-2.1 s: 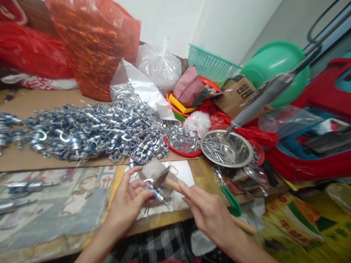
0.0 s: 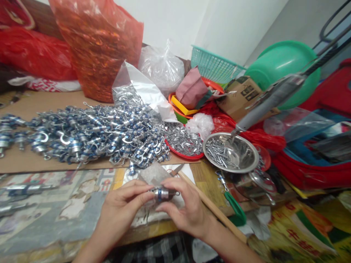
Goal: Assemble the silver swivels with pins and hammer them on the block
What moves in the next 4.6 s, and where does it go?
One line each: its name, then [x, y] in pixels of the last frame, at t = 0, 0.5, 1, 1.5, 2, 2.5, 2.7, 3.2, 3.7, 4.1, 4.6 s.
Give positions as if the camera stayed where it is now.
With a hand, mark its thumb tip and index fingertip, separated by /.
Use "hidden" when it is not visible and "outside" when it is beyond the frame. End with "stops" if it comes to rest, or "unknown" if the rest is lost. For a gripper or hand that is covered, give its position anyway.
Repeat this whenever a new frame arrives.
wooden-handled hammer: [202, 196] [202, 196] [202, 196] [202, 196] [202, 196] [202, 196] [202, 196] [198, 196] [200, 188] [188, 199] [199, 189]
silver and blue swivel hook: [162, 193] [160, 195] [157, 197] [156, 199] [155, 198] [155, 199] [153, 197] [156, 199] [156, 198] [156, 198] [158, 193]
left hand: [153, 193]/[157, 193] [156, 191]/[159, 195] [155, 192]/[148, 172] [156, 193]/[146, 171] [155, 194]/[145, 169] [155, 194]/[145, 170] [155, 194]/[145, 170] [154, 194]/[145, 170] [155, 194]/[145, 169] [156, 194]/[144, 168] [155, 191]/[155, 194]
right hand: [162, 202]/[161, 189] [170, 198]/[159, 199] [187, 148]/[181, 147] [188, 146]/[185, 145] [186, 144]/[184, 143] [161, 187]/[151, 191] [160, 192]/[150, 193] [182, 188]/[175, 176] [199, 197]/[194, 178] [190, 203]/[176, 185] [192, 152]/[183, 148]

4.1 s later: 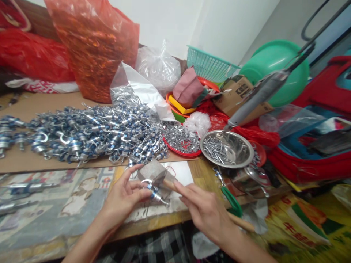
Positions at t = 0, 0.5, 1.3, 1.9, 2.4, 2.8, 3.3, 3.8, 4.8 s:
wooden-handled hammer: [185, 192] [196, 183] stops
silver and blue swivel hook: [155, 193] [157, 186] [159, 189] [157, 190] [158, 192] [160, 192] [155, 190] [154, 191] [151, 190]
left hand: [155, 189]/[143, 165] [154, 186]/[154, 189] [153, 190]/[152, 178] [153, 194]/[160, 192] [157, 194]/[165, 190] [156, 192]/[159, 196] [157, 198]/[156, 182] [154, 188]/[144, 168] [154, 191]/[141, 167]
right hand: [188, 197]/[174, 180] [190, 149]/[182, 146] [172, 156]/[168, 155] [159, 193]/[154, 195] [162, 194]/[164, 186] [171, 207]/[158, 206] [163, 201]/[157, 198] [188, 145]/[183, 142] [158, 185]/[154, 189]

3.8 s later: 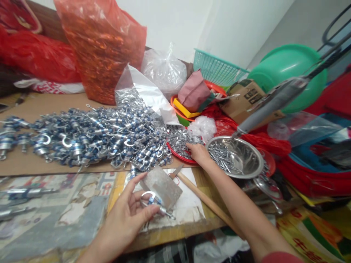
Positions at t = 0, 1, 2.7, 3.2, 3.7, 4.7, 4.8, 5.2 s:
wooden-handled hammer: [200, 194] [200, 194] [189, 218] [193, 191] [210, 206] stops
silver and blue swivel hook: [158, 205] [155, 202] [156, 204] [108, 204] [44, 203] stops
silver and blue swivel hook: hidden hidden hidden hidden hidden [153, 196] [154, 199] [158, 203]
right hand: [192, 150]/[187, 147] [161, 195]/[157, 199] [188, 213]/[173, 193] [187, 178]/[182, 172] [184, 151]/[182, 152] [160, 194]/[153, 200] [162, 197]/[154, 200] [170, 216]/[158, 213]

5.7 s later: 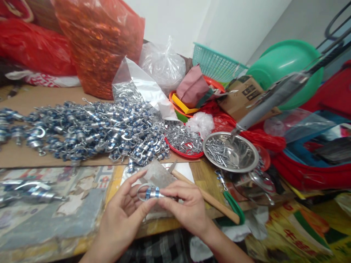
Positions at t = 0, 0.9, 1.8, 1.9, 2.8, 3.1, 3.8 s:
wooden-handled hammer: [203, 193] hidden [196, 190] [196, 184] [195, 184] [198, 186] [198, 186]
left hand: [155, 195]/[145, 171] [154, 190]/[144, 167] [155, 190]/[144, 168] [155, 191]/[144, 168] [152, 190]/[152, 192] [155, 187]/[157, 190] [154, 193]/[154, 179]
right hand: [158, 200]/[154, 196] [167, 174]/[164, 176] [184, 183]/[182, 177] [189, 182]/[188, 175] [184, 170]/[180, 165] [188, 147]/[185, 146] [184, 150]/[180, 149]

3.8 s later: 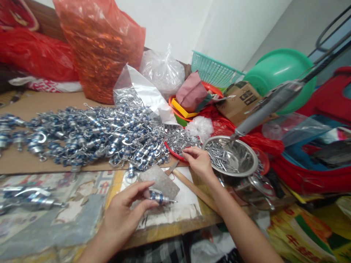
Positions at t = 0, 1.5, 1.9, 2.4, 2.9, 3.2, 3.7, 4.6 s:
silver and blue swivel hook: [160, 197] [158, 196] [157, 202] [155, 202] [155, 203] [155, 204] [156, 203] [152, 199]
left hand: [154, 199]/[155, 184] [157, 201]/[156, 187] [154, 194]/[147, 175] [150, 193]/[143, 171] [151, 194]/[144, 172] [150, 193]/[143, 171] [151, 193]/[144, 172] [152, 196]/[146, 173]
right hand: [183, 154]/[180, 153] [172, 207]/[159, 201] [189, 151]/[184, 142] [176, 163]/[172, 163] [153, 192]/[147, 194] [171, 178]/[165, 175] [186, 184]/[183, 177] [158, 197]/[150, 199]

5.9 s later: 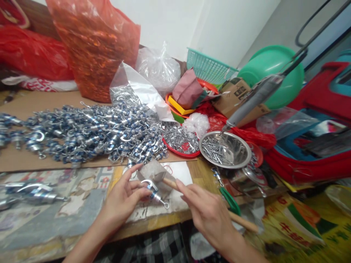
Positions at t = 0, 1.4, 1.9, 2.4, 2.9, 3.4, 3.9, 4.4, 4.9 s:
wooden-handled hammer: [188, 192] hidden [203, 190] [203, 190] [203, 190] [203, 190] [203, 190] [203, 190] [188, 184]
silver and blue swivel hook: [154, 194] [158, 184] [154, 184] [157, 184] [156, 190] [156, 195] stops
left hand: [151, 186]/[143, 165] [153, 184]/[154, 171] [153, 187]/[157, 179] [153, 185]/[157, 186] [153, 192]/[155, 184] [158, 192]/[148, 169] [156, 191]/[144, 168] stops
right hand: [188, 200]/[173, 182] [168, 164]/[165, 166] [159, 182]/[159, 182] [168, 198]/[159, 193] [162, 200]/[158, 195] [188, 146]/[186, 145] [177, 157]/[173, 158] [149, 187]/[145, 183] [182, 182]/[180, 175]

